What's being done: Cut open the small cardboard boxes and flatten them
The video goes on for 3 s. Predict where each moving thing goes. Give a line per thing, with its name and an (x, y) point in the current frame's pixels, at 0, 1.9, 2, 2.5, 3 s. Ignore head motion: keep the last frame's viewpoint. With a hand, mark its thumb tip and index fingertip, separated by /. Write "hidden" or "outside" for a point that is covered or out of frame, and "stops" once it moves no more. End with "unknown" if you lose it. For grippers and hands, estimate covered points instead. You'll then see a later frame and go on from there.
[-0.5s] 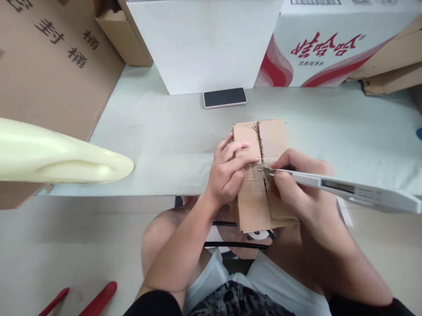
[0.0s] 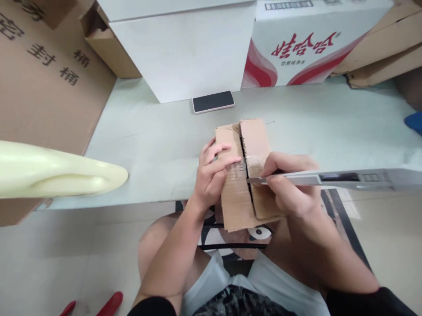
small brown cardboard box: (246, 175) (210, 124) (208, 124) (205, 141) (208, 140)
white utility knife: (333, 179) (293, 144) (275, 156) (285, 151) (273, 150)
right hand: (265, 177)/(274, 189) (264, 141)/(275, 139) (251, 153)/(267, 143) (255, 150)/(265, 143) (245, 150)/(263, 144)

